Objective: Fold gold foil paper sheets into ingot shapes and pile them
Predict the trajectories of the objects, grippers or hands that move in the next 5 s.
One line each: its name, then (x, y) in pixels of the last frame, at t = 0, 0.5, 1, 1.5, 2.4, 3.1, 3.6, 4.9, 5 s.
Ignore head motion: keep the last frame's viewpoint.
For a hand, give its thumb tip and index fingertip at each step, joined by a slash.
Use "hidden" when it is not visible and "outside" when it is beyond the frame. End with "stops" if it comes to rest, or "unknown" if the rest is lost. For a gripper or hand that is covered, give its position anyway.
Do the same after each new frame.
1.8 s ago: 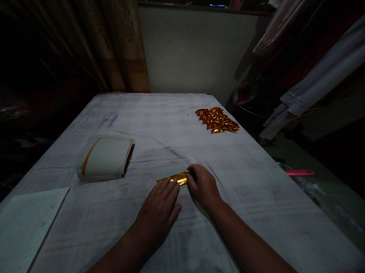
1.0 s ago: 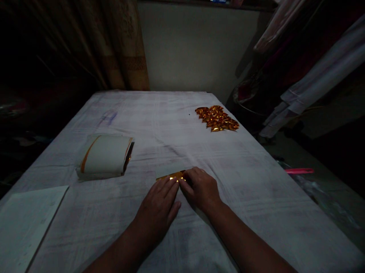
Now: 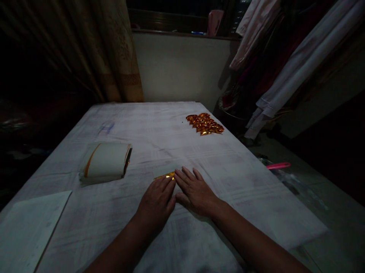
gold foil paper sheet: (170, 176) (168, 179) stops
left hand: (173, 196)/(177, 182) (167, 200)/(169, 186) (153, 198)/(157, 187) (163, 200)/(168, 185) (156, 199)/(162, 186) (156, 198)/(162, 186) (156, 191)/(161, 185) (161, 189)/(156, 194) (163, 191)/(158, 196)
right hand: (174, 195)/(171, 177) (176, 198)/(173, 177) (176, 198)/(173, 177) (176, 198)/(173, 177) (174, 197)/(176, 176) (173, 191)/(174, 172) (174, 190)/(174, 173) (163, 192)/(162, 189) (163, 193)/(164, 192)

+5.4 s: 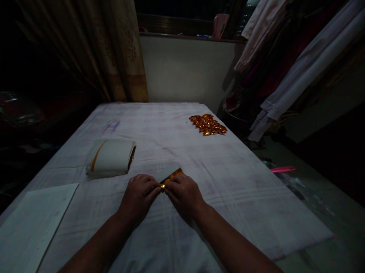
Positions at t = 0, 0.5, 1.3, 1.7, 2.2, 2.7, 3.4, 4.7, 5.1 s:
left hand: (161, 186)/(159, 189) (161, 184)/(160, 187) (162, 182)/(158, 186) (161, 182)/(158, 186) (161, 182)/(159, 185) (160, 182)/(158, 185) (166, 197)/(170, 187) (164, 188)/(163, 185) (166, 178)/(163, 172)
right hand: (166, 189)/(165, 187) (169, 183)/(168, 186) (171, 182)/(170, 185) (171, 182)/(170, 184) (169, 183)/(169, 185) (173, 185)/(174, 185) (173, 184)/(176, 185) (183, 178)/(179, 176) (186, 179)/(178, 172)

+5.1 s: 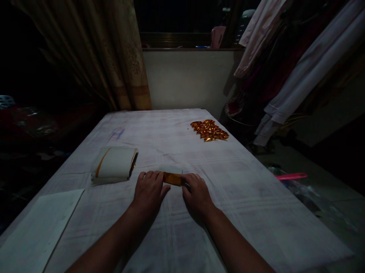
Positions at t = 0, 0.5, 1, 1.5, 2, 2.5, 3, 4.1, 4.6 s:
left hand: (166, 184)/(163, 178) (166, 182)/(168, 178) (168, 184)/(171, 181) (169, 184)/(172, 181) (170, 182)/(173, 180) (170, 181)/(172, 180) (170, 182)/(172, 180) (169, 188)/(176, 181) (169, 189)/(176, 182)
right hand: (186, 186)/(178, 179) (179, 184)/(176, 180) (179, 186)/(175, 184) (179, 183)/(178, 183) (177, 183)/(176, 181) (181, 179)/(177, 180) (178, 180)/(175, 179) (178, 177)/(181, 180) (177, 177)/(180, 178)

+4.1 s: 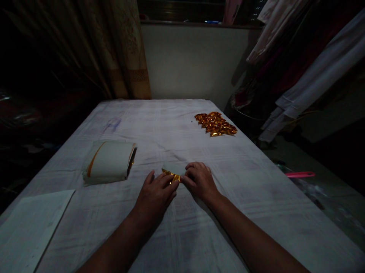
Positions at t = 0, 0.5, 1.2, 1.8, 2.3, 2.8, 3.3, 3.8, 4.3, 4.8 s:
gold foil paper sheet: (175, 177) (174, 176) (175, 176) (174, 176) (177, 175) (188, 157) (187, 157) (183, 166) (182, 172) (180, 174)
left hand: (172, 189)/(180, 181) (172, 189)/(180, 182) (174, 189)/(180, 182) (175, 189)/(180, 184) (178, 184)/(182, 183) (191, 165)/(193, 165) (189, 169)/(194, 163) (185, 177)/(189, 172) (177, 185)/(184, 179) (172, 183)/(177, 178)
right hand: (182, 175)/(185, 179) (181, 175)/(184, 177) (185, 175)/(183, 176) (182, 176)/(183, 176) (189, 174)/(186, 175) (203, 158)/(197, 156) (196, 160)/(194, 159) (190, 167)/(188, 167) (189, 171)/(187, 170) (186, 176)/(187, 174)

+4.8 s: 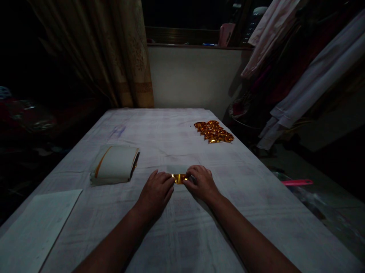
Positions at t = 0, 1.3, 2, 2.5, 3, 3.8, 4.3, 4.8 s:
gold foil paper sheet: (179, 177) (178, 182) (176, 177) (177, 177) (176, 178) (174, 178) (176, 181) (172, 190)
left hand: (171, 186)/(177, 181) (175, 188)/(175, 183) (169, 179)/(170, 174) (174, 185)/(177, 184) (168, 197)/(172, 186) (166, 194)/(170, 187) (164, 190)/(168, 186) (165, 191)/(167, 186)
right hand: (185, 180)/(186, 178) (181, 183)/(182, 181) (184, 175)/(183, 176) (184, 176)/(183, 176) (183, 195)/(181, 177) (178, 193)/(178, 176) (187, 183)/(185, 182) (180, 191)/(179, 192)

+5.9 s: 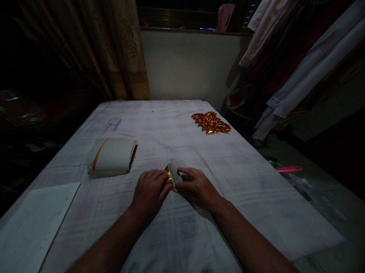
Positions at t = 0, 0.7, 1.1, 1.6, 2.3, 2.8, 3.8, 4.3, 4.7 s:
left hand: (171, 183)/(170, 179) (169, 189)/(170, 184) (170, 189)/(169, 185) (171, 191)/(170, 185) (172, 190)/(169, 185) (171, 190)/(170, 181) (161, 185)/(169, 181) (162, 186)/(165, 187) (168, 193)/(169, 193)
right hand: (178, 188)/(175, 187) (177, 190)/(176, 191) (178, 185)/(179, 187) (178, 185)/(179, 188) (180, 184)/(180, 181) (176, 186)/(179, 181) (186, 178)/(178, 170) (182, 176)/(174, 169) (181, 183)/(172, 179)

